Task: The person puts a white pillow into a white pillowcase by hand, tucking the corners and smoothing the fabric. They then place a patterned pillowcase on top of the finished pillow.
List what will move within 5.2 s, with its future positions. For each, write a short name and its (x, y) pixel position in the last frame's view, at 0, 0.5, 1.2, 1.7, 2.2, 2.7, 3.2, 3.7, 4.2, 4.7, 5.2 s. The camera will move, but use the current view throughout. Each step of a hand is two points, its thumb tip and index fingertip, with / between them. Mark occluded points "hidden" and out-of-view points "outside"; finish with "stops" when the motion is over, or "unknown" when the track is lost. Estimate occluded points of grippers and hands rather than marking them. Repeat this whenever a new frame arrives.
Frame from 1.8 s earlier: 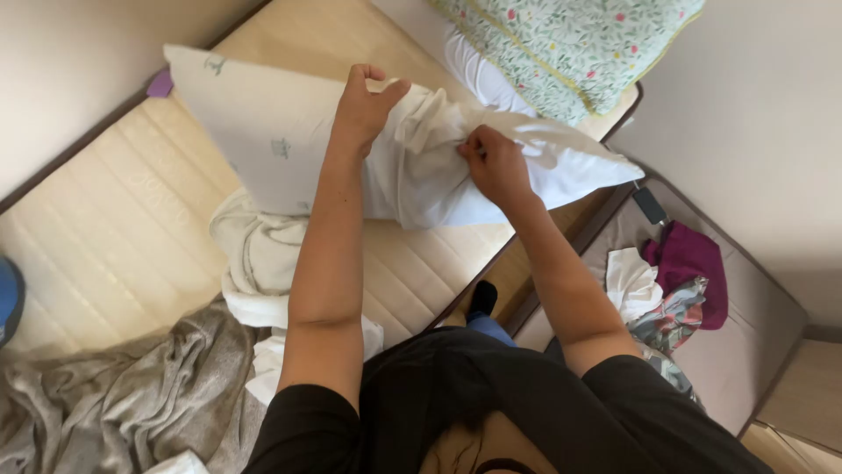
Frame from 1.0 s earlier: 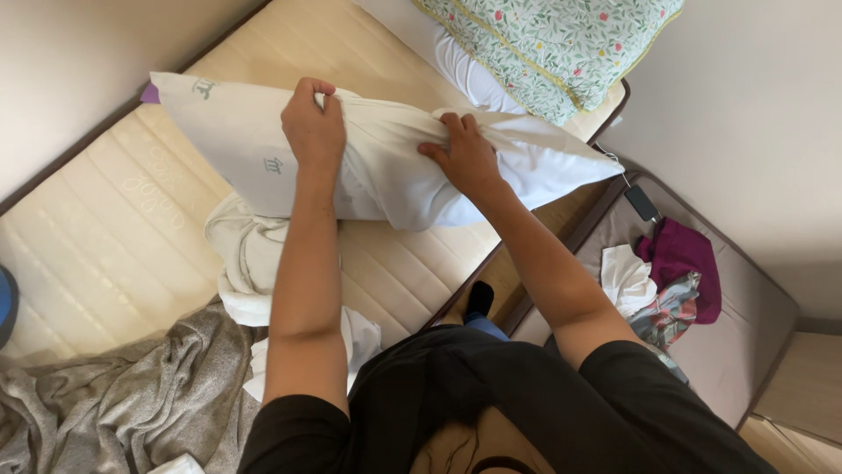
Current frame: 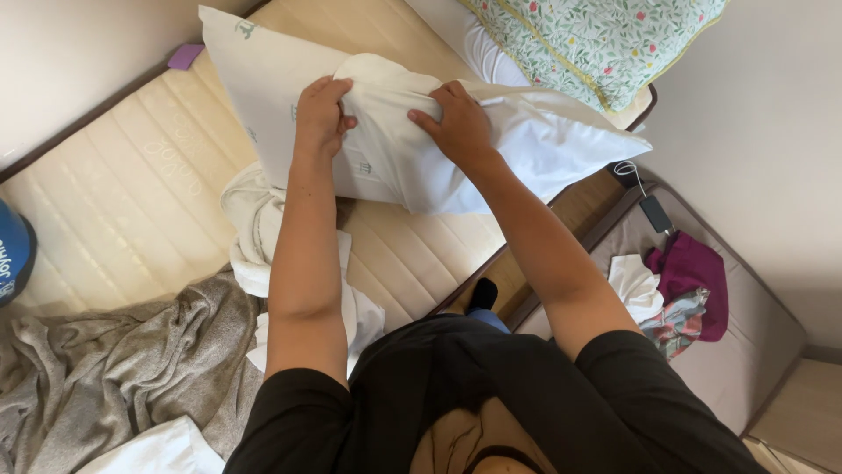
white pillow with green logos: (270, 92) (270, 104) (281, 98) (260, 85) (285, 93) (287, 99) (323, 101) (333, 98) (337, 104) (318, 55) outside
white pillowcase: (493, 145) (484, 152) (489, 144) (495, 144) (498, 136) (467, 144) (475, 163) (499, 142) (501, 146) (479, 94) (523, 58)
left hand: (349, 82)/(343, 92) (337, 113)/(343, 120) (332, 134)/(336, 139) (323, 44)/(332, 68) (350, 128)/(342, 125) (352, 127)/(347, 110) (395, 127)/(400, 121) (391, 152)/(391, 145) (422, 111)/(424, 99) (442, 65)/(447, 49) outside
right hand: (411, 113)/(429, 102) (396, 143)/(410, 90) (405, 135)/(429, 101) (411, 141)/(428, 107) (425, 118)/(439, 92) (459, 96)/(452, 87) (472, 93)/(480, 87) (445, 168)/(455, 144) (438, 151)/(447, 129) (466, 109)/(469, 112) (555, 39)/(556, 46)

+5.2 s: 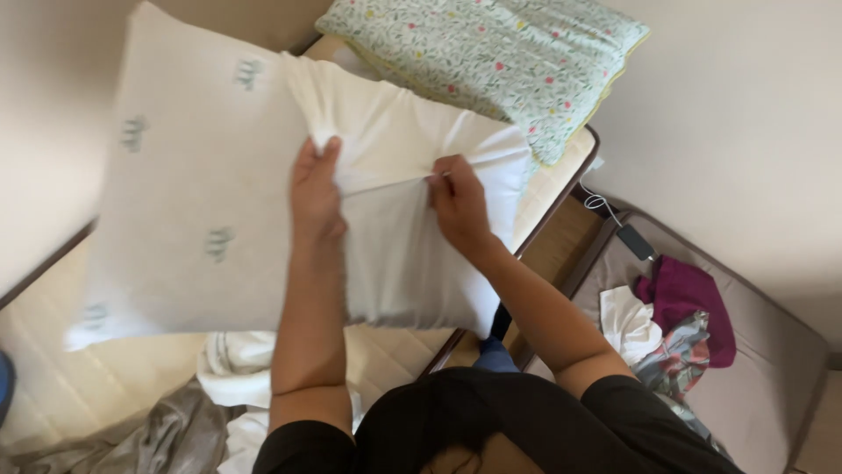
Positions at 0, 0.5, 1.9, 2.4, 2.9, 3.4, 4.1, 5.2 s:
white pillow with green logos: (204, 184) (290, 132) (373, 61) (358, 83) (351, 78) (359, 78) (376, 60) (375, 45)
white pillowcase: (408, 191) (502, 124) (563, 47) (567, 59) (545, 66) (565, 56) (572, 40) (583, 39)
left hand: (334, 139)/(334, 126) (399, 59)/(397, 42) outside (478, 26)/outside (428, 60)/(432, 53) (453, 51)/(452, 38) (484, 66)/(483, 55) (479, 91)/(480, 56)
right hand: (433, 172)/(436, 177) (526, 87)/(521, 94) outside (493, 53)/(499, 33) (504, 43)/(506, 25) (509, 122)/(515, 105) (525, 81)/(542, 86) (523, 163)/(521, 81)

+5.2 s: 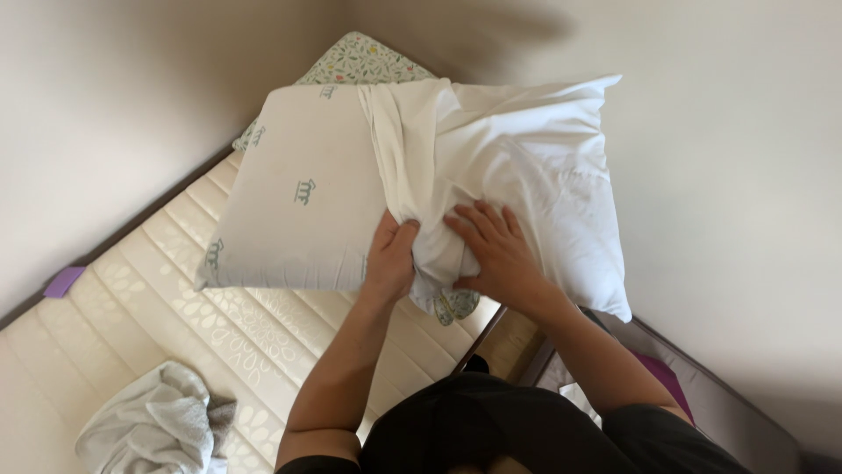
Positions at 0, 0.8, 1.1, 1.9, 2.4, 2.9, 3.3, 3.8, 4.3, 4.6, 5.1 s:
white pillow with green logos: (305, 187) (307, 173) (311, 162) (294, 189) (286, 190) (301, 183) (294, 216) (280, 209) (285, 171) (284, 159) (278, 165)
white pillowcase: (500, 184) (505, 165) (503, 166) (487, 192) (474, 195) (487, 198) (483, 200) (479, 208) (480, 188) (488, 184) (469, 192)
left hand: (408, 225)/(410, 193) (423, 238)/(430, 210) (381, 222)/(390, 208) (374, 212)/(372, 202) (335, 227)/(330, 213) (333, 237)/(336, 212) (371, 255)/(358, 237) (338, 243)/(346, 239) (346, 176)/(350, 173) (346, 134)/(349, 141) (346, 123)/(327, 129)
right hand: (454, 291)/(446, 219) (475, 230)/(461, 201) (498, 218)/(488, 186) (415, 248)/(418, 240) (434, 224)/(433, 223) (429, 222)/(430, 223) (424, 230)/(424, 230) (401, 216)/(409, 215) (355, 167)/(364, 166) (361, 168)/(364, 158) (394, 100)/(399, 80)

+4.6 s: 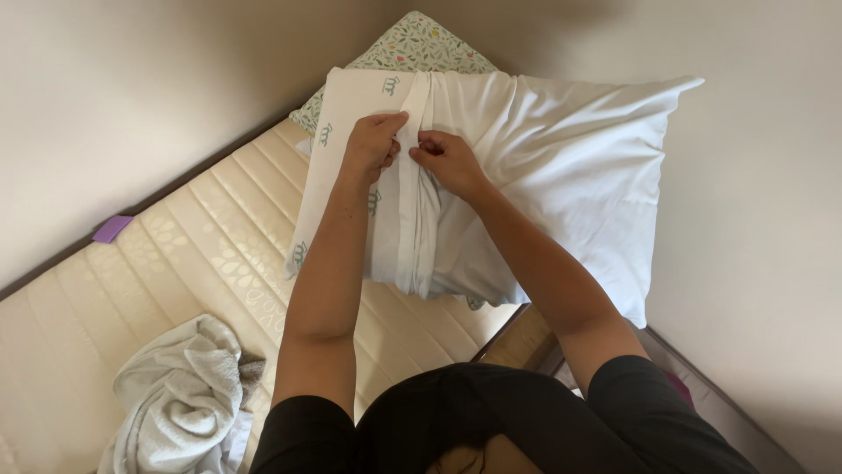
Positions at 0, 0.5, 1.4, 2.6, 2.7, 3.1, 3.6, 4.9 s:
white pillow with green logos: (339, 132) (335, 136) (345, 92) (407, 58) (401, 64) (347, 26) (296, 11) (298, 18)
white pillowcase: (533, 184) (515, 188) (533, 162) (646, 118) (645, 123) (637, 141) (619, 131) (615, 139)
left hand: (403, 116)/(403, 124) (407, 104)/(390, 107) (425, 86)/(440, 86) (476, 136)/(477, 144) (479, 137)/(484, 128) (479, 19)/(428, 55) (382, 2)/(379, 29) outside
right hand: (411, 151)/(415, 143) (456, 89)/(461, 71) (524, 19)/(528, 24) (575, 39)/(574, 38) (567, 55)/(570, 59) (532, 78)/(542, 78) (516, 59)/(517, 45) (516, 75)/(517, 36)

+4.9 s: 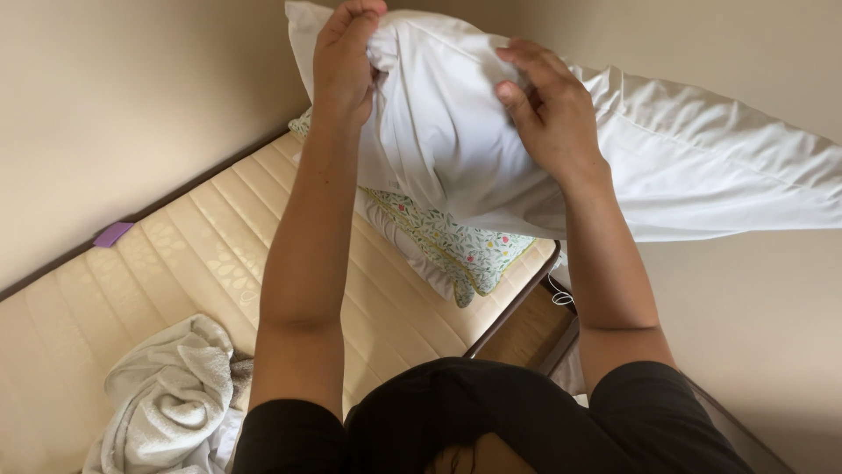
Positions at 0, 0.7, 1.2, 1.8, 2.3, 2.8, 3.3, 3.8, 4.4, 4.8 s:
white pillow with green logos: (303, 37) (327, 21) (368, 23) (346, 47) (366, 69) (366, 83) (376, 95) (388, 85) (387, 62) (388, 67)
white pillowcase: (592, 145) (592, 126) (590, 133) (581, 125) (579, 131) (591, 132) (596, 134) (590, 121) (594, 100) (584, 97)
left hand: (374, 18)/(383, 14) (375, 40)/(370, 25) (385, 64)/(386, 60) (395, 62)/(403, 55) (412, 98)/(415, 103) (401, 112)/(403, 124) (436, 126)/(440, 128) (436, 134)/(439, 140) (439, 124)/(441, 123) (437, 136)/(438, 133)
right hand: (499, 86)/(499, 53) (525, 52)/(526, 52) (578, 58)/(576, 63) (483, 98)/(501, 68) (485, 89)/(500, 73) (537, 86)/(536, 87) (519, 91)/(539, 76) (507, 145)/(526, 153) (522, 129)/(527, 132) (534, 135)/(536, 136)

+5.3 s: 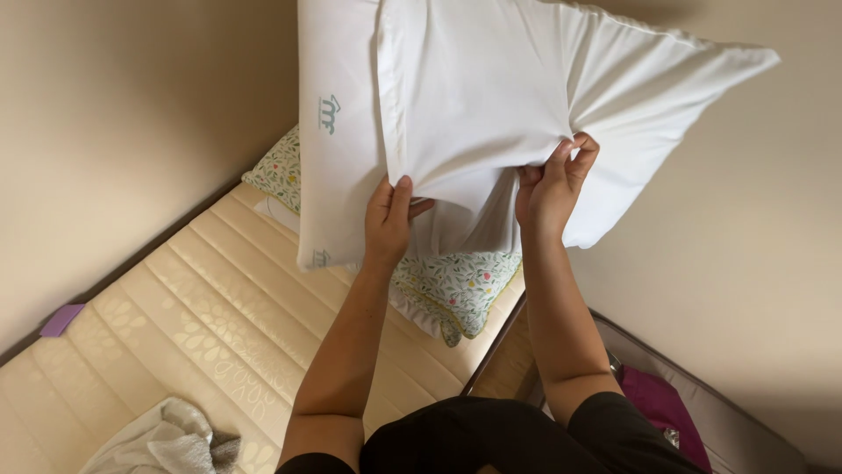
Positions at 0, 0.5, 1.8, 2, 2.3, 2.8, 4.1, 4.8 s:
white pillow with green logos: (339, 138) (329, 145) (350, 196) (351, 193) (347, 195) (357, 204) (381, 189) (364, 209)
white pillowcase: (539, 118) (543, 110) (527, 213) (529, 216) (519, 216) (531, 221) (542, 210) (546, 223)
left hand: (401, 184)/(404, 166) (412, 192)/(427, 180) (422, 221)/(422, 225) (402, 217)/(409, 214) (380, 219)/(386, 210) (416, 258)/(417, 257) (423, 269)/(432, 266) (450, 269)/(452, 286)
right hand: (573, 148)/(571, 145) (577, 131)/(579, 132) (467, 239)/(481, 251) (471, 229)/(475, 239) (481, 233)/(482, 245) (491, 230)/(489, 240) (462, 282)/(487, 259) (449, 238)/(445, 235)

